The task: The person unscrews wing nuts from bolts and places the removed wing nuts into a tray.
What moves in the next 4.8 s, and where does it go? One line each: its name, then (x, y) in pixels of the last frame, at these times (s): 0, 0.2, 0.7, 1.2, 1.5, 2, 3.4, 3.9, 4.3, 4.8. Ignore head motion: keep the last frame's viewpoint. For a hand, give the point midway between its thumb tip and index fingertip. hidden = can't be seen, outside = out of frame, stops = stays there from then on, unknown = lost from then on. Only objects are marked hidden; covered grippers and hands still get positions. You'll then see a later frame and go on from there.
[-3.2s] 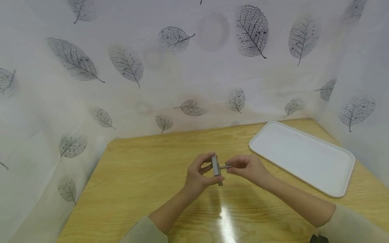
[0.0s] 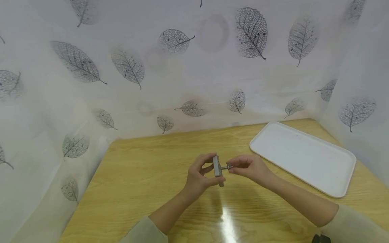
right hand: (228, 168) (229, 169) (230, 171) (232, 160) (231, 164) (228, 166) (230, 171) (233, 168) (235, 159) (231, 165)

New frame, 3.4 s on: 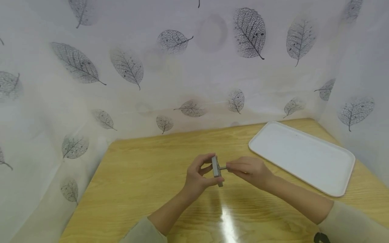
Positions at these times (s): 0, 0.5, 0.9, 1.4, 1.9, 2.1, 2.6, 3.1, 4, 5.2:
right hand: (229, 171) (232, 168) (234, 159) (230, 165) (229, 168) (229, 167) (228, 167) (228, 170) (232, 160) (228, 170)

